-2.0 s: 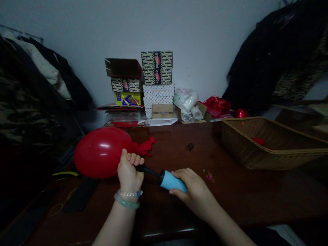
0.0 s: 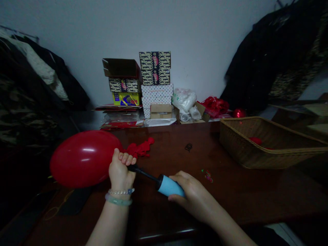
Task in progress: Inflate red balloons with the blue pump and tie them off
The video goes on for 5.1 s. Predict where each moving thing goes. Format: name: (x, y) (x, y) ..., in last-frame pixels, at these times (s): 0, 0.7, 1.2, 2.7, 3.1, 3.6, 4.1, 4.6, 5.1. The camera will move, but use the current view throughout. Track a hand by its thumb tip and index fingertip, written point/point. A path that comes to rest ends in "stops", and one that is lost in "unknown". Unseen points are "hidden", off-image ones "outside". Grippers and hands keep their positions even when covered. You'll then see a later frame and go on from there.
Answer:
inflated red balloon: (86, 159) (107, 153) (93, 156) (90, 155) (107, 151) (96, 151) (107, 153) (101, 151) (95, 157)
left hand: (120, 147)/(120, 159) (134, 149)/(138, 164) (121, 146)/(122, 159) (120, 149)/(120, 160) (132, 150)/(134, 162) (123, 148)/(123, 160) (127, 150)/(129, 162) (131, 148)/(134, 162) (120, 148)/(121, 160)
right hand: (171, 198)/(168, 181) (165, 194)/(165, 176) (169, 197)/(168, 180) (169, 193)/(167, 176) (166, 193)/(165, 174) (164, 195)/(165, 175) (167, 193)/(166, 175) (163, 194)/(164, 175) (171, 194)/(168, 177)

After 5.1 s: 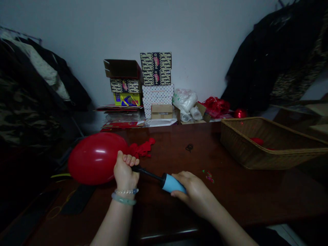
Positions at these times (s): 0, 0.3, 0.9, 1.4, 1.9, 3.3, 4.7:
inflated red balloon: (98, 158) (105, 153) (106, 152) (102, 155) (116, 153) (107, 152) (110, 150)
left hand: (123, 149)/(124, 160) (128, 150)/(131, 162) (134, 149)/(135, 163) (125, 150)/(125, 160) (137, 151)/(140, 164) (133, 149)/(137, 163) (134, 150)/(138, 164)
right hand: (173, 194)/(170, 177) (170, 193)/(169, 175) (165, 197)/(166, 177) (172, 197)/(170, 179) (171, 193)/(170, 174) (168, 191)/(167, 173) (168, 190)/(166, 174)

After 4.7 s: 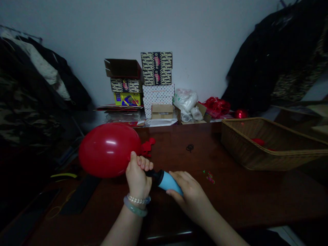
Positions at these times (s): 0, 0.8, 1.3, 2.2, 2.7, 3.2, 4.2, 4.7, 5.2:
inflated red balloon: (110, 150) (104, 152) (119, 149) (105, 154) (114, 151) (88, 157) (112, 147) (75, 158) (102, 154)
blue hand pump: (166, 181) (169, 184) (166, 184) (172, 185) (168, 184) (167, 186) (165, 182) (169, 183) (170, 180)
left hand: (134, 150)/(139, 165) (123, 150)/(124, 160) (138, 151)/(141, 164) (125, 149)/(124, 161) (139, 150)/(142, 164) (121, 147)/(122, 160) (134, 149)/(138, 164) (115, 148)/(118, 161) (123, 150)/(126, 163)
right hand: (169, 191)/(167, 174) (173, 194)/(171, 180) (169, 193)/(167, 179) (176, 193)/(172, 179) (171, 194)/(169, 179) (173, 197)/(171, 181) (167, 195)/(167, 177) (174, 196)/(172, 177) (174, 189)/(172, 172)

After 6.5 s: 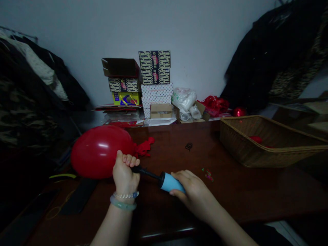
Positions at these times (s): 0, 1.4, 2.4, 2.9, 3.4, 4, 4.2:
inflated red balloon: (102, 152) (104, 149) (66, 162) (99, 158) (98, 147) (81, 159) (98, 155)
left hand: (122, 149)/(123, 162) (123, 147)/(124, 161) (112, 148)/(116, 160) (125, 151)/(129, 162) (126, 148)/(131, 163) (109, 149)/(113, 161) (116, 149)/(120, 162)

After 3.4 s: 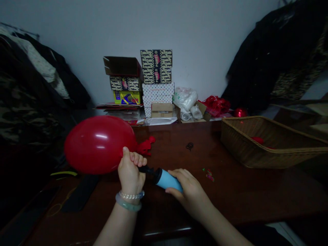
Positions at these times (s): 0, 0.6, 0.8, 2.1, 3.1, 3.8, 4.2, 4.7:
inflated red balloon: (100, 145) (83, 156) (99, 153) (90, 156) (90, 154) (102, 149) (109, 146) (77, 152)
left hand: (127, 146)/(132, 161) (111, 147)/(115, 159) (117, 147)/(121, 160) (116, 147)/(118, 159) (121, 146)/(124, 159) (126, 147)/(129, 160) (134, 150)/(139, 164) (115, 146)/(117, 158)
right hand: (167, 191)/(168, 173) (175, 187)/(172, 172) (174, 187)/(172, 172) (173, 191)/(171, 175) (166, 193)/(166, 177) (172, 192)/(168, 173) (168, 192)/(167, 173) (173, 195)/(169, 175)

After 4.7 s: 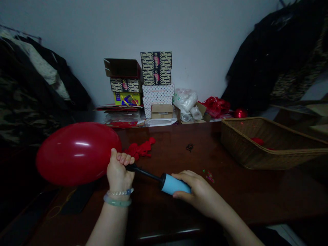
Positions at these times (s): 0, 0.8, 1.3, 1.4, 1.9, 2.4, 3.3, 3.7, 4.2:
inflated red balloon: (78, 154) (105, 152) (89, 146) (78, 152) (104, 151) (106, 148) (109, 150) (114, 149) (99, 141)
left hand: (116, 147)/(118, 160) (136, 150)/(140, 165) (125, 147)/(127, 161) (120, 147)/(121, 160) (130, 149)/(130, 162) (133, 149)/(136, 164) (130, 150)/(132, 162) (139, 152)/(143, 166) (140, 149)/(149, 156)
right hand: (173, 196)/(170, 177) (170, 192)/(169, 174) (169, 196)/(167, 176) (171, 196)/(168, 176) (170, 193)/(168, 175) (166, 195)/(166, 175) (173, 194)/(170, 176) (169, 194)/(168, 176) (173, 188)/(171, 172)

